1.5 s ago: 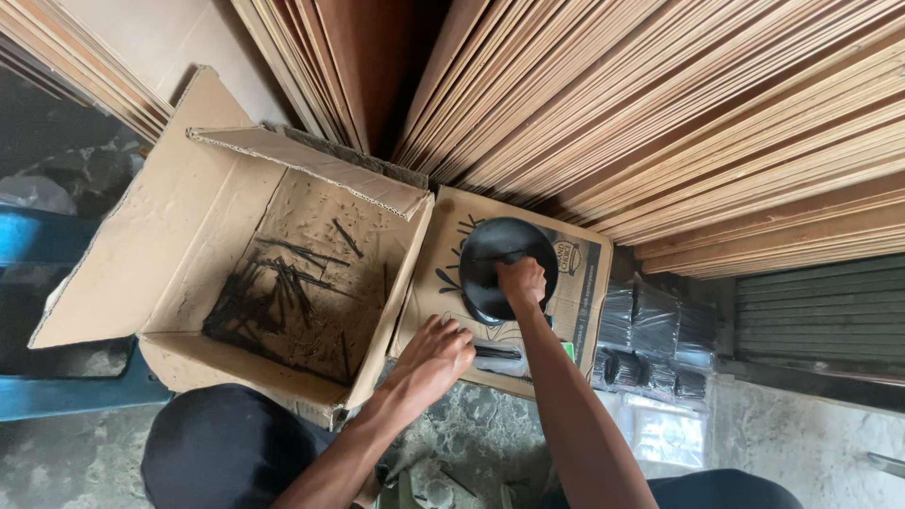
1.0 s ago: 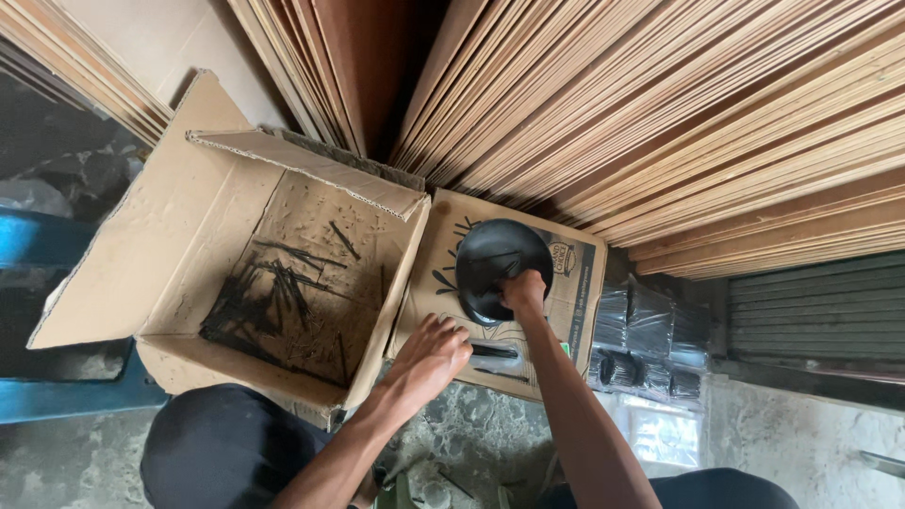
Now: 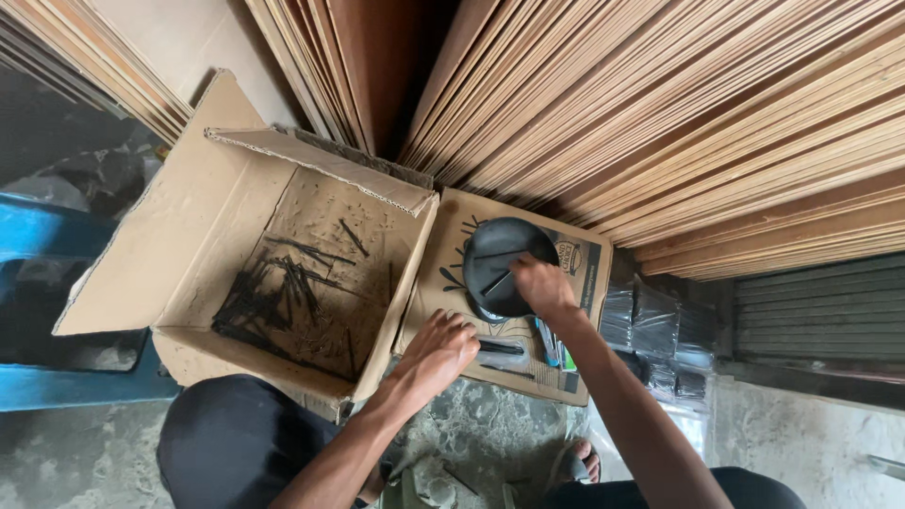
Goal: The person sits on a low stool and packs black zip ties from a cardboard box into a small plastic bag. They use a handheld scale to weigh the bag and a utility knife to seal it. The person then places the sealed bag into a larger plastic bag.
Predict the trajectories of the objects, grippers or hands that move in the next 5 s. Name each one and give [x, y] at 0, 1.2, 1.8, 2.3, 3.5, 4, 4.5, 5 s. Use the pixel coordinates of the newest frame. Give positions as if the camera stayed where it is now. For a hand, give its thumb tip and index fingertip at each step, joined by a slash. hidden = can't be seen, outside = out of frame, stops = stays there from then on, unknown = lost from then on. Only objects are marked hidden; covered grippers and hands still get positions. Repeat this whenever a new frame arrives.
small clear plastic bag of black ties: [501, 353] [495, 355] [483, 361] [487, 359] [498, 352] [489, 360] [487, 356] [492, 361]
small bunch of black ties: [498, 280] [505, 334] [487, 344] [488, 343] hidden hidden hidden hidden
single black tie: [495, 254] [495, 254] [495, 254] [495, 254] [514, 287] [497, 361] [492, 352] hidden
left hand: [465, 347]/[461, 357] [463, 349]/[459, 353] [464, 350]/[462, 351] [467, 346]/[464, 349] [466, 344]/[458, 353] [463, 345]/[458, 350] [461, 340]/[460, 344] [452, 347]/[475, 344]
right hand: [521, 274]/[515, 275] [509, 343]/[508, 330] [507, 348]/[508, 359] [511, 357]/[504, 358] [509, 287]/[513, 275] [513, 352]/[504, 342] [517, 351]/[516, 359] [534, 364]/[527, 365]

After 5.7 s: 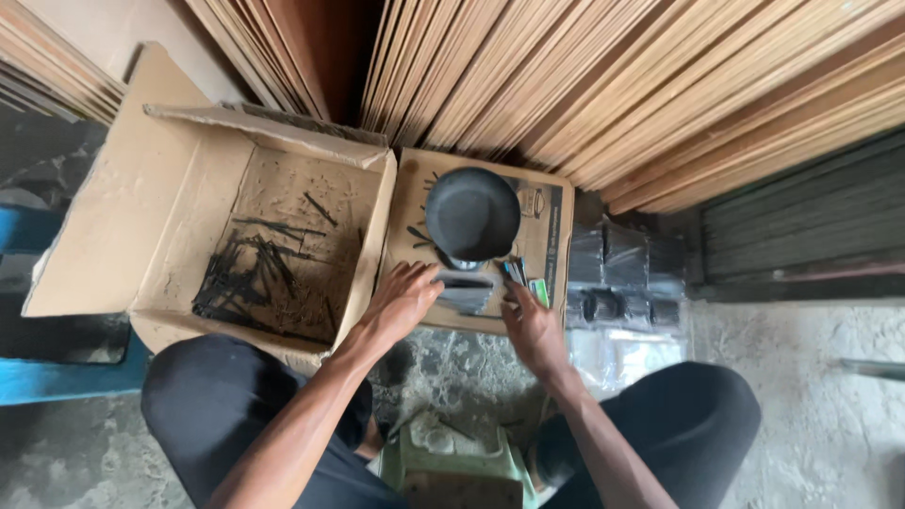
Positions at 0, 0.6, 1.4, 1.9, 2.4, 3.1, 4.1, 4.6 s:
left hand: [433, 292]/[434, 295] [427, 299]/[435, 305] [438, 303]/[432, 296] [433, 292]/[432, 301] [436, 291]/[433, 290] [441, 298]/[433, 287] [450, 290]/[441, 264] [449, 295]/[451, 284]
right hand: [503, 306]/[502, 285] [484, 283]/[485, 289] [487, 291]/[486, 288] [489, 298]/[489, 287] [489, 301]/[486, 288] [491, 297]/[489, 288] [492, 290]/[494, 291] [507, 291]/[510, 288]

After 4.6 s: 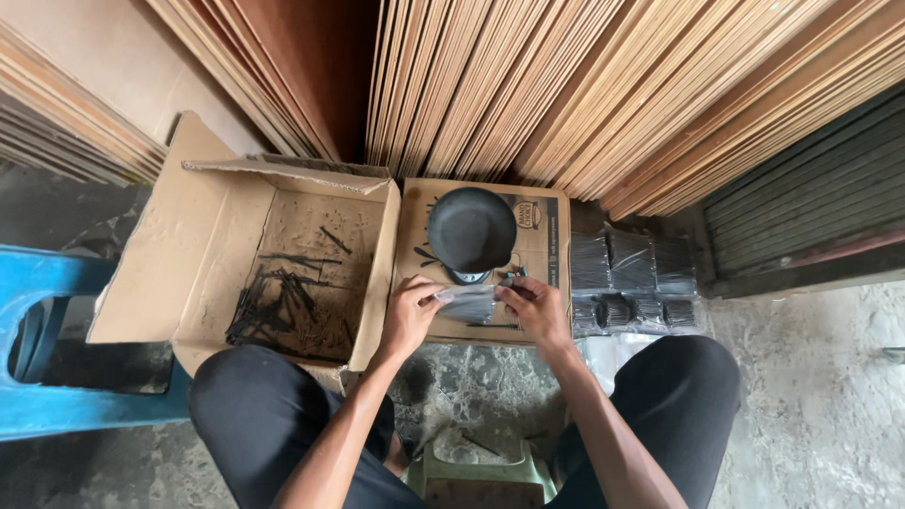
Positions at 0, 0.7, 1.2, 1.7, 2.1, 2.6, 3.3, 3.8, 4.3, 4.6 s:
left hand: [448, 301]/[449, 291] [448, 300]/[451, 295] [434, 310]/[443, 299] [430, 302]/[435, 299] [428, 302]/[429, 295] [415, 280]/[415, 264] [441, 294]/[442, 292] [444, 297]/[440, 293] [448, 305]/[450, 302] [453, 300]/[453, 301]
right hand: [498, 290]/[502, 288] [487, 307]/[498, 285] [492, 293]/[487, 289] [496, 298]/[485, 290] [493, 301]/[484, 294] [490, 298]/[486, 290] [495, 289]/[495, 283] [485, 305]/[487, 304] [483, 308]/[490, 297] [491, 297]/[492, 300]

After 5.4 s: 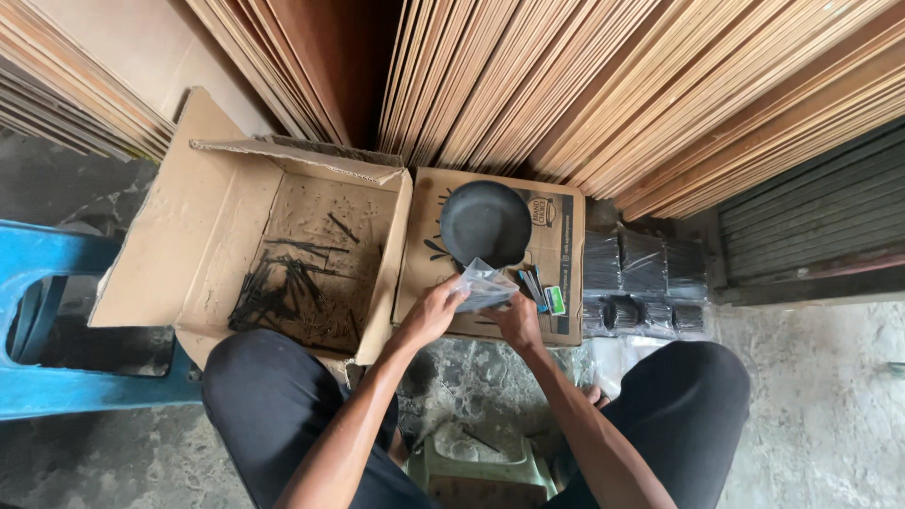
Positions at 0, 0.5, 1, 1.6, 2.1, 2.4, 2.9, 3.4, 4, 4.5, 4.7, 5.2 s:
right hand: [470, 308]/[494, 296] [468, 330]/[470, 329] [449, 334]/[446, 312] [464, 331]/[456, 317] [470, 328]/[466, 315] [487, 307]/[510, 266] [504, 285]/[500, 280] [515, 286]/[510, 279] [509, 297]/[520, 253] [499, 291]/[495, 287] [501, 289]/[499, 281] [516, 296]/[507, 280]

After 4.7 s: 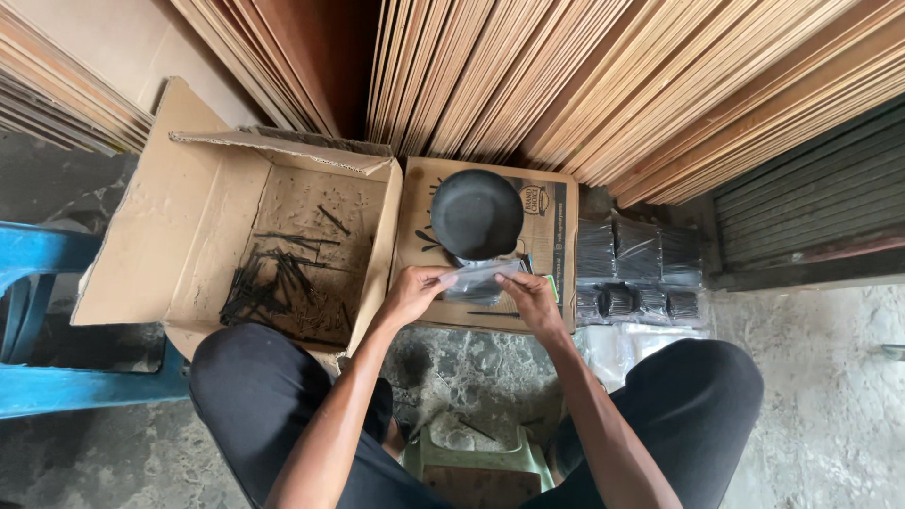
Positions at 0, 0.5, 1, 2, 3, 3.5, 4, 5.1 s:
right hand: [492, 278]/[490, 270] [507, 284]/[498, 269] [508, 279]/[495, 276] [500, 286]/[514, 258] [489, 298]/[495, 278] [497, 286]/[499, 278] stops

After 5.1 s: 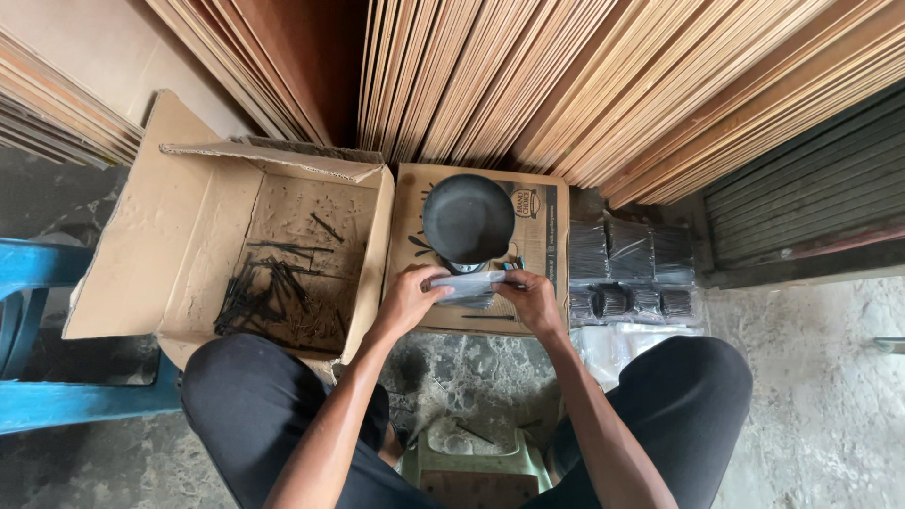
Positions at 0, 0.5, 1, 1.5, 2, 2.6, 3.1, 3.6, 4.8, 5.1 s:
left hand: [449, 290]/[452, 275] [446, 292]/[453, 284] [445, 286]/[450, 279] [452, 297]/[448, 272] [439, 300]/[449, 288] [448, 308]/[449, 292] [445, 306]/[449, 292] [444, 291]/[450, 285] [441, 284]/[444, 279] [439, 285]/[441, 281]
right hand: [493, 289]/[495, 279] [482, 304]/[489, 266] [490, 288]/[492, 278] [489, 290]/[488, 278] [483, 296]/[481, 282] [487, 296]/[483, 280] [482, 298]/[483, 281] [481, 296]/[483, 282] [486, 287]/[482, 276] [488, 286]/[483, 275]

